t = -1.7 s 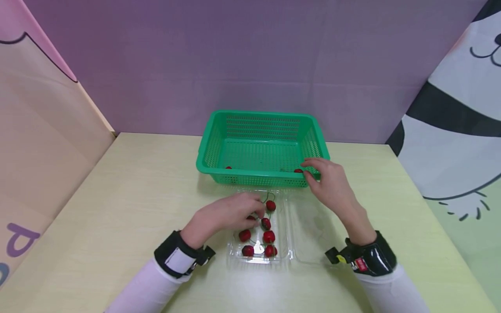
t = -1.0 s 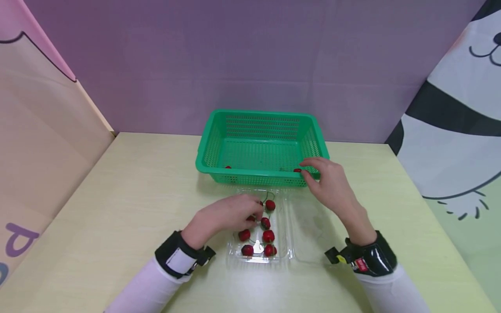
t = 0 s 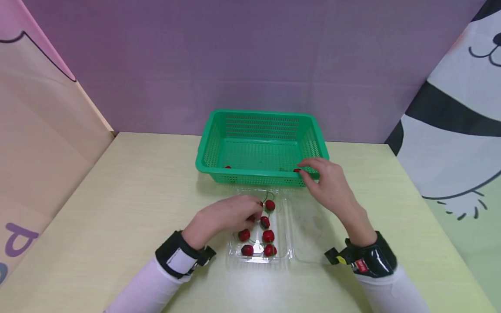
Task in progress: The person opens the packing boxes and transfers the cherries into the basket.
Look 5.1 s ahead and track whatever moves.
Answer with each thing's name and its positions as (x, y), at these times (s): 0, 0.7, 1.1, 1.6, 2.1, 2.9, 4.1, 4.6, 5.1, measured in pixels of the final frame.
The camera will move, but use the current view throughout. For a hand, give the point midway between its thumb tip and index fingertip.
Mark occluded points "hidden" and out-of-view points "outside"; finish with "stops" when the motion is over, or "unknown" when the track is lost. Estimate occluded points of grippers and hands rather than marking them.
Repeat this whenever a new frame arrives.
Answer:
pair of red cherries: (258, 220) (259, 220) (259, 218) (259, 216) (260, 214) (258, 208) (256, 199) (257, 189) (254, 181)
left hand: (255, 225) (257, 223) (257, 221) (258, 218) (258, 216) (258, 212) (256, 202) (256, 193) (254, 185)
right hand: (300, 170) (299, 171) (298, 171) (296, 172) (297, 172) (295, 175) (288, 184) (285, 188) (281, 193)

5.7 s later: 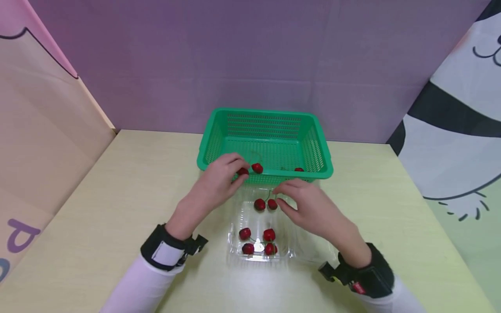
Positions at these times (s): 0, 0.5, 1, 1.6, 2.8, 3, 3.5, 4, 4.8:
pair of red cherries: (250, 170) (241, 161) (237, 158) (231, 155) (231, 164) stops
pair of red cherries: (270, 242) (270, 242) (270, 242) (270, 242) (269, 243) (269, 243) (269, 243) (268, 241) (274, 213)
left hand: (250, 173) (242, 165) (238, 162) (234, 159) (229, 160) (229, 160) (230, 160) (232, 160) (240, 163)
right hand: (275, 201) (266, 217) (266, 230) (273, 242) (272, 246) (272, 246) (272, 245) (271, 240) (274, 211)

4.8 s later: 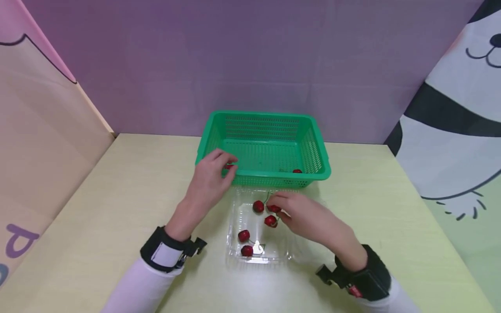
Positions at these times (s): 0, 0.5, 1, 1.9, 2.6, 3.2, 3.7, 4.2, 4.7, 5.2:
pair of red cherries: (272, 215) (278, 204) (280, 198) (285, 184) (292, 172) (296, 167) (302, 164) stops
left hand: (238, 165) (241, 167) (245, 171) (254, 190) (256, 196) (256, 202) (256, 212) (255, 226) (254, 232) (251, 235)
right hand: (273, 213) (279, 202) (282, 196) (288, 182) (295, 171) (300, 166) (306, 161) (309, 163) stops

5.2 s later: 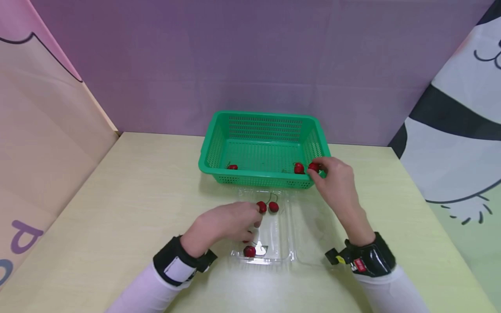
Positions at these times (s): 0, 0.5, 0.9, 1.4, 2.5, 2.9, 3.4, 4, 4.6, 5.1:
pair of red cherries: (306, 168) (294, 171) stops
pair of red cherries: (248, 245) (249, 243) (249, 243) (249, 242) (251, 237) (252, 230) (255, 223) (252, 208) (251, 192) (248, 177)
left hand: (253, 235) (252, 238) (249, 237) (249, 237) (251, 229) (253, 225) (259, 215) (256, 202) (254, 187) (248, 172)
right hand: (312, 167) (312, 168) (312, 168) (311, 168) (308, 168) (302, 169) (294, 174) (284, 189) (279, 199) (276, 200)

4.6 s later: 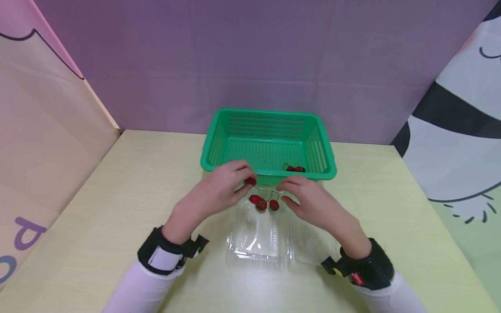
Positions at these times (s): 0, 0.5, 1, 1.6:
pair of red cherries: (253, 190) (249, 175) (244, 165) (235, 155)
left hand: (255, 185) (250, 170) (243, 160) (233, 153)

